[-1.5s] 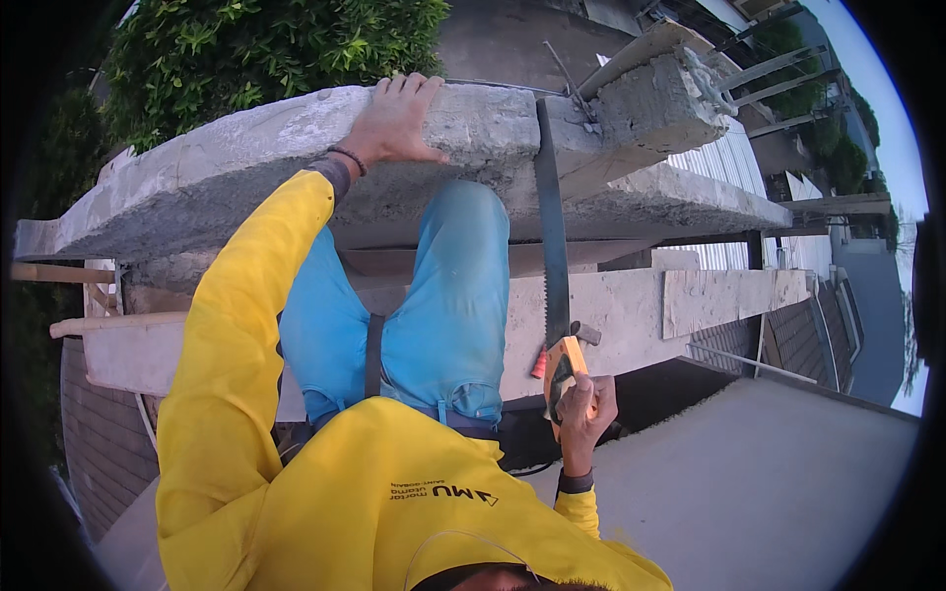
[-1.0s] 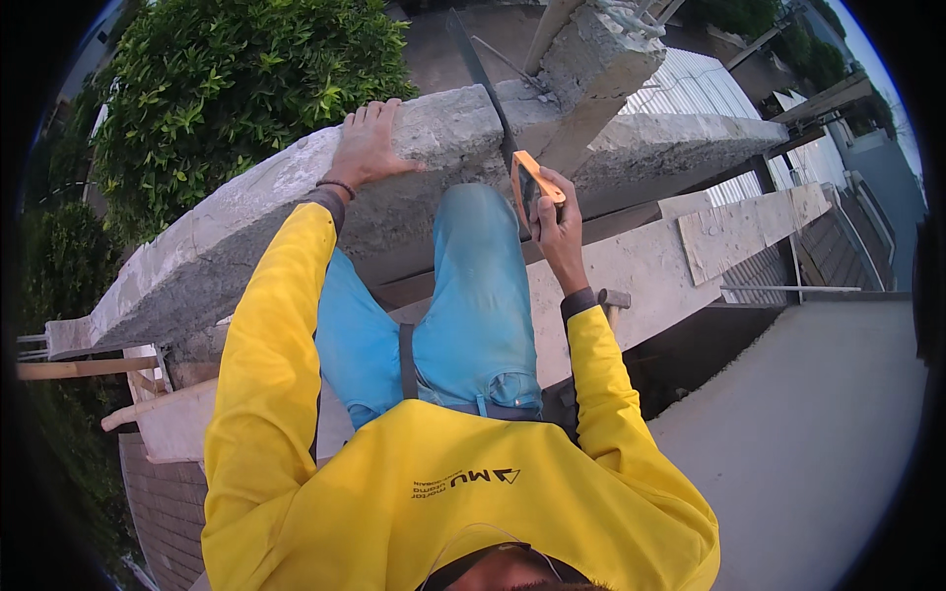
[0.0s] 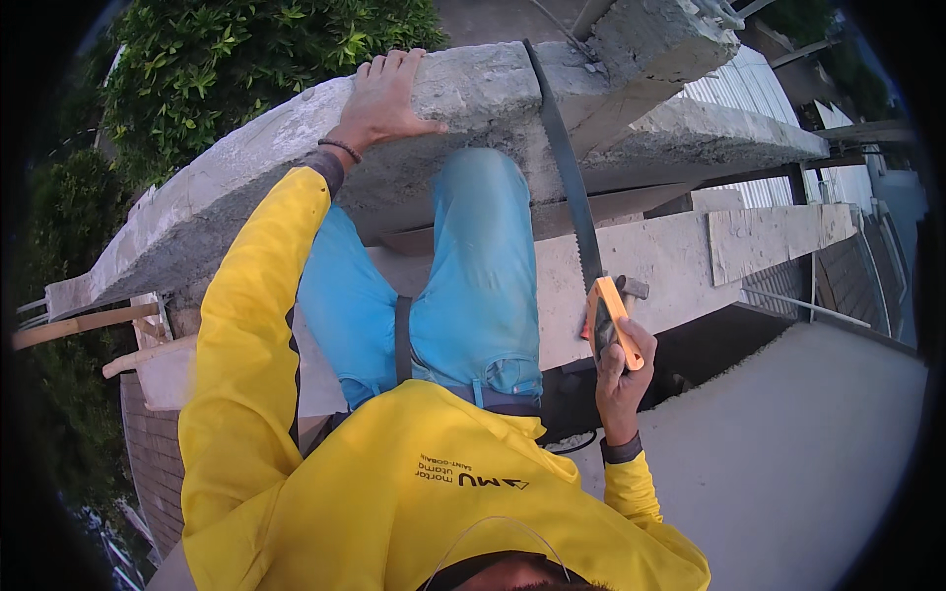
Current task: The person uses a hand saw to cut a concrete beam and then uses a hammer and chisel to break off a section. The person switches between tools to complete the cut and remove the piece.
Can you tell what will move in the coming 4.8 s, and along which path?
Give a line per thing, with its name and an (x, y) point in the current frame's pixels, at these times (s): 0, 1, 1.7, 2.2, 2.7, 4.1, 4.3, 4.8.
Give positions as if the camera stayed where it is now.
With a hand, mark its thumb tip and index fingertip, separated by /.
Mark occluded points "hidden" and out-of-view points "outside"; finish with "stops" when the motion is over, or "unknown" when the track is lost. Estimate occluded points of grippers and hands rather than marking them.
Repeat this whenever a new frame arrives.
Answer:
hand saw with orange handle: (582, 229) (587, 232) (545, 85) (549, 112) (551, 146) (555, 114) (558, 117) (551, 113)
right hand: (613, 308)/(620, 277) (603, 304)/(613, 281) (561, 170)/(572, 154) (570, 196)/(582, 177) (572, 233)/(583, 214) (584, 183)/(593, 161) (588, 199)/(597, 178) (572, 207)/(582, 185)

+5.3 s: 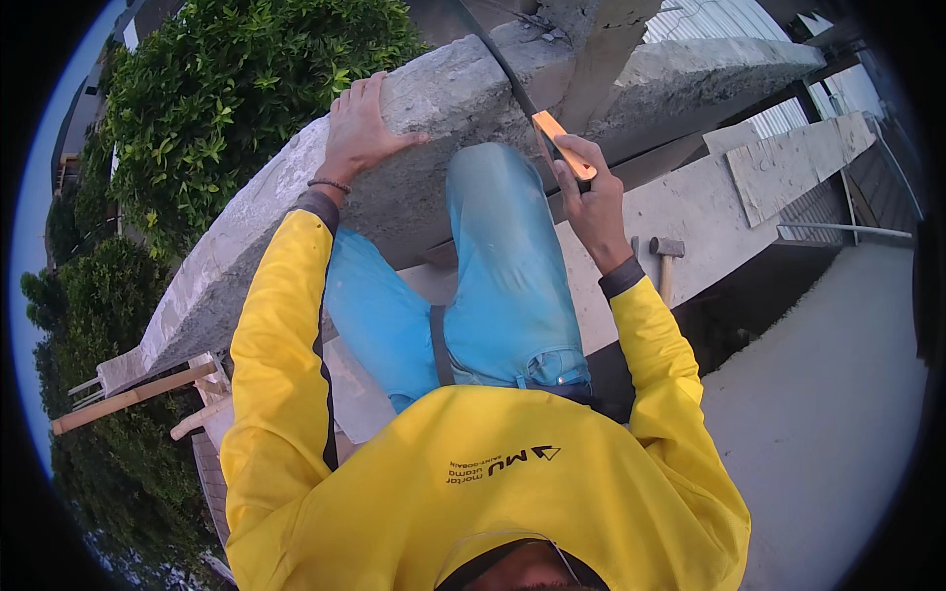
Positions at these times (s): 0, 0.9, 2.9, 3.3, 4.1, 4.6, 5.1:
hand saw with orange handle: (522, 96) (515, 107) (534, 121) (543, 140) (540, 138) (528, 126) (526, 124)
left hand: (424, 136)/(383, 72) (432, 136)/(388, 73) (439, 147)/(403, 84) (433, 136)/(393, 72) (423, 132)/(381, 69) stops
right hand: (568, 182)/(571, 156) (572, 160)/(571, 139) (607, 176)/(591, 177) (620, 194)/(601, 199) (608, 212)/(594, 216) (596, 195)/(582, 200) (591, 177)/(578, 182)

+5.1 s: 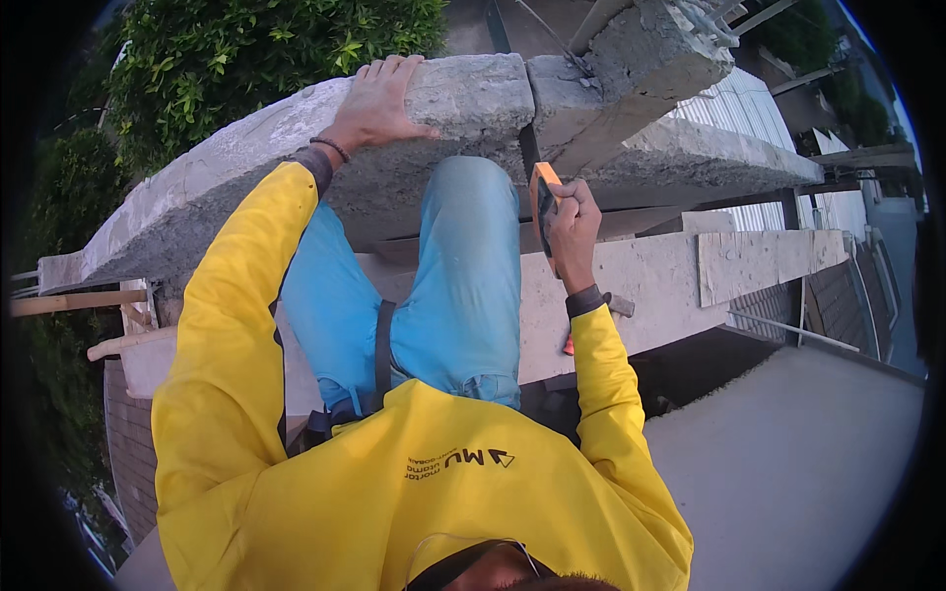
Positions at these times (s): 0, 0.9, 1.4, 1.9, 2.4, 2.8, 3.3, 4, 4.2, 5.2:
hand saw with orange handle: (531, 154) (531, 166) (539, 187) (553, 230) (553, 237) (541, 193) (532, 168) (550, 244) (522, 147) (531, 191)
right hand: (574, 222)/(561, 223) (585, 246)/(569, 246) (589, 254)/(571, 251) (592, 294)/(573, 296) (594, 309)/(578, 313) (583, 275)/(568, 276) (571, 258)/(556, 257) (590, 318)/(573, 321) (564, 201)/(546, 199) (582, 253)/(565, 255)

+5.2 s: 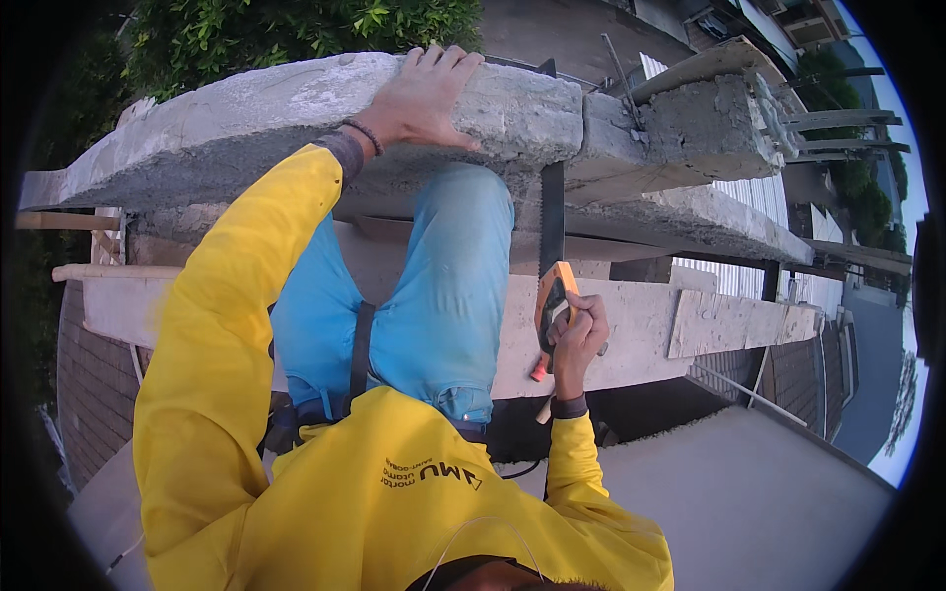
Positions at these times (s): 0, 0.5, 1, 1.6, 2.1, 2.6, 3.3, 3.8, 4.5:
hand saw with orange handle: (551, 229) (551, 245) (556, 276) (557, 267) (556, 279) (552, 271) (554, 248) (557, 284) (543, 190)
right hand: (586, 302)/(569, 301) (576, 318)/(559, 317) (583, 351)/(566, 351) (590, 318)/(574, 316) (585, 349)/(571, 352) (583, 346)/(568, 348) (589, 307)/(574, 303) (586, 361)/(570, 360) (575, 247)/(560, 243)

